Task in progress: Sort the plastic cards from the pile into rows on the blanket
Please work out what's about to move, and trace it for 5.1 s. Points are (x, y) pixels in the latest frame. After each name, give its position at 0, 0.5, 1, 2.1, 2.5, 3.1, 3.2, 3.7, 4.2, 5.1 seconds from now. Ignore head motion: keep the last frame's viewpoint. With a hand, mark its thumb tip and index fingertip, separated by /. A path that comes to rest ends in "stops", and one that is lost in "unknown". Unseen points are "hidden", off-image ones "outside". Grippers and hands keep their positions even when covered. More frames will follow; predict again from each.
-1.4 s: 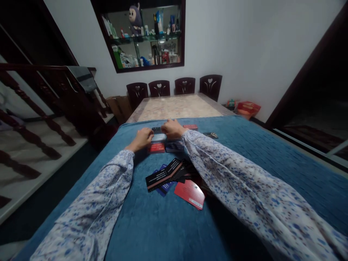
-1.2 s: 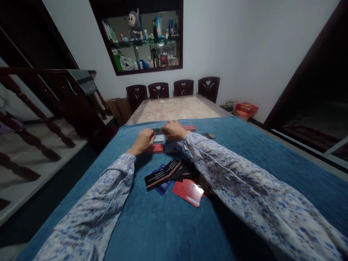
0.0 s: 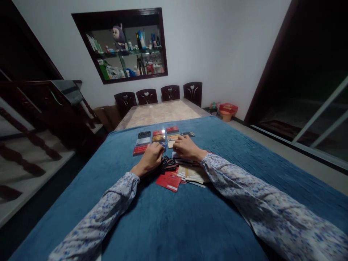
red plastic card: hidden hidden (206, 157) (215, 159) (217, 160) (217, 156) (217, 155) (214, 153) (216, 152) (209, 148)
left hand: (162, 150)/(163, 154) (179, 151)/(182, 154) (196, 157)/(198, 157) (204, 162)/(211, 163) (207, 163)/(209, 165) (208, 155)/(212, 157) (207, 155)/(213, 153) (203, 158)/(211, 150) (204, 159)/(210, 149) (200, 155)/(202, 148)
right hand: (174, 150)/(175, 151) (192, 152)/(192, 154) (210, 155)/(209, 155) (221, 165)/(217, 160) (222, 164)/(221, 162) (227, 153)/(221, 154) (227, 153)/(220, 152) (223, 157)/(218, 149) (224, 159)/(217, 147) (218, 155)/(211, 143)

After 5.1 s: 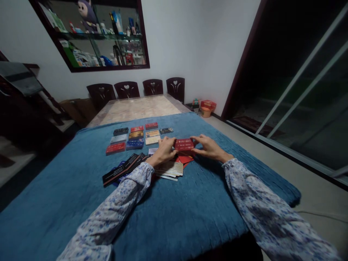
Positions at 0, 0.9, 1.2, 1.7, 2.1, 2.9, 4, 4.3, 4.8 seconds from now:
red plastic card: (184, 144) (166, 139) (159, 136) (154, 133) (152, 130) (152, 126) stops
left hand: (176, 151)/(178, 145) (159, 146)/(160, 140) (153, 143)/(153, 138) (147, 140)/(149, 134) (147, 137)/(148, 132) (146, 132)/(147, 129) stops
right hand: (192, 150)/(187, 139) (173, 143)/(171, 137) (167, 140)/(165, 135) (162, 137)/(160, 132) (160, 135)/(159, 131) (159, 130)/(157, 127) (157, 129)/(157, 127) unknown

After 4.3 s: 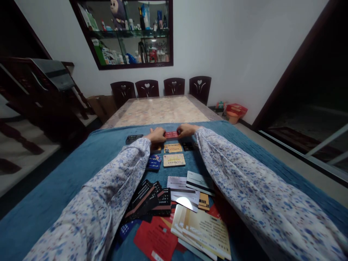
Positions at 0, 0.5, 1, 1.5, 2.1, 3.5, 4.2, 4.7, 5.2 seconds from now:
left hand: (164, 139)/(165, 138) (164, 140)/(165, 138) (164, 140)/(164, 137) (163, 139)/(164, 136) (166, 148)/(169, 146) (183, 182)/(195, 174) (185, 182)/(193, 180) (183, 175)/(191, 176) (183, 174)/(194, 168)

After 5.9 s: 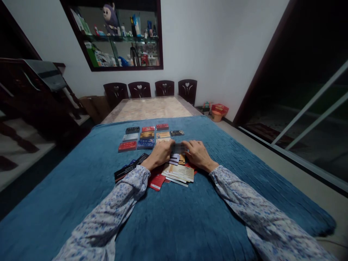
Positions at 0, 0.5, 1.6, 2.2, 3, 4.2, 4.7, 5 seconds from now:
silver-gray plastic card: (179, 148) (179, 147) (178, 143) (172, 145) (158, 147) (133, 140) (131, 138) (130, 137)
left hand: (168, 152)/(174, 146) (168, 152)/(175, 142) (167, 150)/(172, 140) (162, 152)/(166, 142) (150, 155)/(151, 145) (126, 147)/(129, 141) (123, 144)/(126, 138) (123, 143)/(126, 138)
right hand: (185, 152)/(182, 144) (186, 150)/(182, 140) (186, 149)/(183, 137) (180, 150)/(178, 140) (166, 152)/(163, 143) (142, 144)/(142, 140) (138, 141)/(139, 138) (138, 140)/(138, 137)

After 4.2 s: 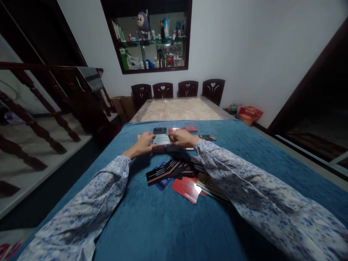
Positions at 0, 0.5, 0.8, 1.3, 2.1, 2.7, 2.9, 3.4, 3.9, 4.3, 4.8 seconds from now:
left hand: (154, 145)/(157, 140) (151, 142)/(153, 137) (151, 141)/(153, 136) (152, 141)/(154, 137) (152, 142)/(155, 139) (152, 142)/(155, 138) (152, 142)/(155, 137) (151, 141)/(153, 137) (149, 143)/(151, 141) (149, 148)/(150, 149) (148, 158)/(149, 160)
right hand: (171, 144)/(170, 140) (166, 141)/(166, 137) (165, 139)/(165, 137) (165, 139)/(165, 137) (166, 141)/(166, 139) (165, 141)/(166, 139) (165, 142)/(165, 138) (165, 140)/(165, 136) (166, 136)/(166, 138) (167, 141)/(168, 142) (168, 149)/(169, 150)

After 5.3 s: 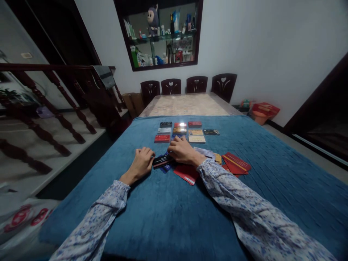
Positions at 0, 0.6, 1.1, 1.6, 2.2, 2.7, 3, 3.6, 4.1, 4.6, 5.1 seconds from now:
black plastic card: (162, 160) (161, 162) (162, 162) (161, 163) (160, 159) (160, 157) (160, 155) (160, 154) (161, 154) (162, 155) (163, 149)
left hand: (153, 158)/(155, 158) (156, 169)/(156, 163) (155, 169)/(156, 165) (154, 170)/(154, 169) (151, 162)/(154, 163) (151, 158)/(155, 154) (152, 161)/(156, 152) (153, 162)/(155, 150) (154, 162)/(155, 149) (155, 161)/(157, 151) (154, 155)/(158, 147)
right hand: (170, 154)/(169, 153) (170, 166)/(165, 157) (169, 165)/(166, 160) (167, 164)/(169, 163) (165, 156)/(166, 158) (169, 153)/(165, 151) (171, 156)/(164, 148) (169, 157)/(164, 146) (171, 158)/(165, 146) (171, 159)/(168, 151) (170, 154)/(169, 147)

